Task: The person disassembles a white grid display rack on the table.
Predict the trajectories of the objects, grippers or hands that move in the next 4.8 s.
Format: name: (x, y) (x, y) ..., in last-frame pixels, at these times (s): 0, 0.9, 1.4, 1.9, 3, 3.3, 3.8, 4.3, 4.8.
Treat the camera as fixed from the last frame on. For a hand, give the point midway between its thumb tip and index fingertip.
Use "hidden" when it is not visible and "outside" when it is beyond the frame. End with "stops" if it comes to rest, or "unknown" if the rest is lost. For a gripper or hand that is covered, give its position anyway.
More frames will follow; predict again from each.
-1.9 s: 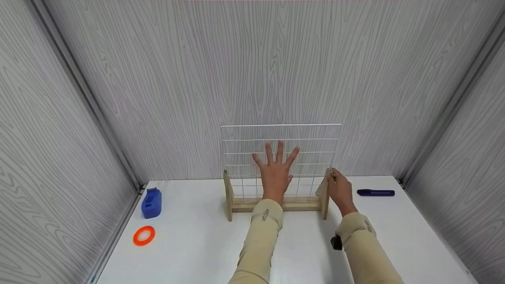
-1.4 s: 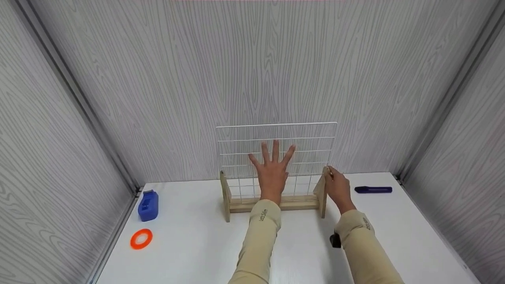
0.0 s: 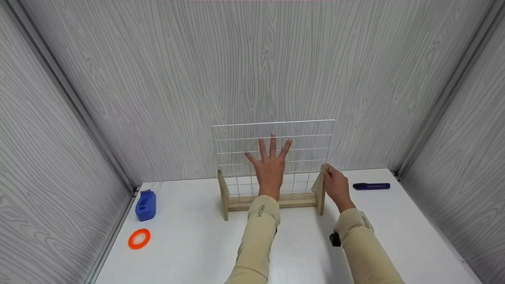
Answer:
white wire grid panel: (274, 163) (273, 162) (274, 162) (274, 162) (274, 158) (274, 155) (272, 151) (272, 149) (272, 145)
left hand: (284, 148) (284, 147) (281, 146) (281, 146) (284, 142) (283, 139) (281, 135) (282, 132) (281, 127)

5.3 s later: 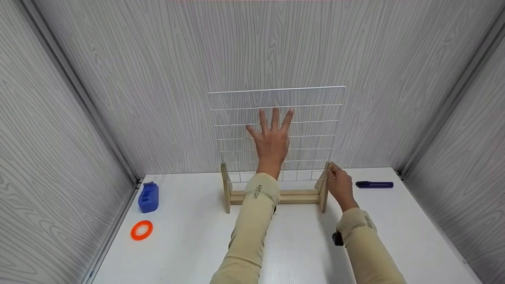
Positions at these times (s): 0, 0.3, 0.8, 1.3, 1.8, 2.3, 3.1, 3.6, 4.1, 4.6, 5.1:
white wire grid panel: (276, 136) (277, 135) (277, 131) (277, 128) (278, 125) (278, 122) (279, 119) (278, 120) (279, 120) (277, 120) (271, 120)
left hand: (286, 119) (287, 119) (287, 114) (287, 110) (287, 107) (288, 103) (288, 100) (289, 101) (288, 101) (286, 100) (283, 101)

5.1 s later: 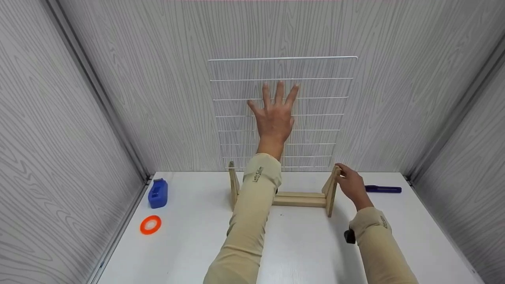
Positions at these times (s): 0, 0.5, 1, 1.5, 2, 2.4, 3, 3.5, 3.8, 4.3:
white wire grid panel: (279, 115) (278, 116) (277, 122) (272, 127) (270, 134) (266, 138) (261, 144) (261, 145) (259, 147) (258, 150)
wooden rack stand: (282, 200) (283, 201) (286, 199) (289, 194) (288, 196) (288, 197) (289, 199) (290, 199) (291, 201) (294, 203)
left hand: (292, 96) (290, 96) (290, 103) (285, 109) (283, 115) unknown
right hand: (332, 165) (334, 168) (338, 171) (340, 174) (341, 176) (342, 182) (343, 188) (342, 193) (343, 199) (342, 202)

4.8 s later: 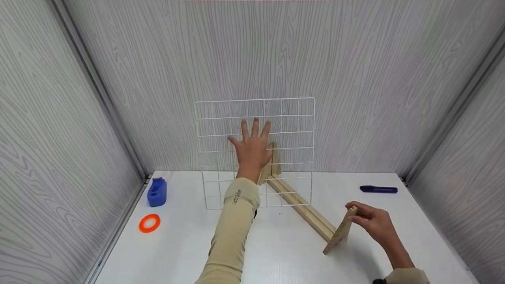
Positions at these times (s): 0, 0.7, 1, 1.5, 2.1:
white wire grid panel: (256, 151) (253, 155) (252, 161) (248, 169) (245, 173)
wooden rack stand: (297, 203) (305, 203) (307, 203) (311, 204) (317, 203)
left hand: (267, 131) (264, 136) (263, 140) (260, 147) (255, 151)
right hand: (343, 206) (348, 211) (349, 214) (350, 218) (346, 217)

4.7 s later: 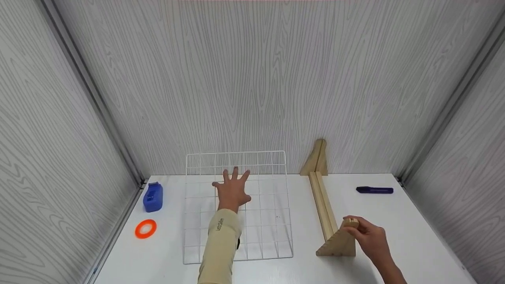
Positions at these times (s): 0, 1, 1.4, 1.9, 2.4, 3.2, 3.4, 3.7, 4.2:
white wire grid panel: (237, 201) (237, 212) (238, 217) (238, 220) (238, 222) (239, 228) stops
left hand: (246, 179) (247, 191) (248, 197) (249, 200) (248, 204) (248, 210) stops

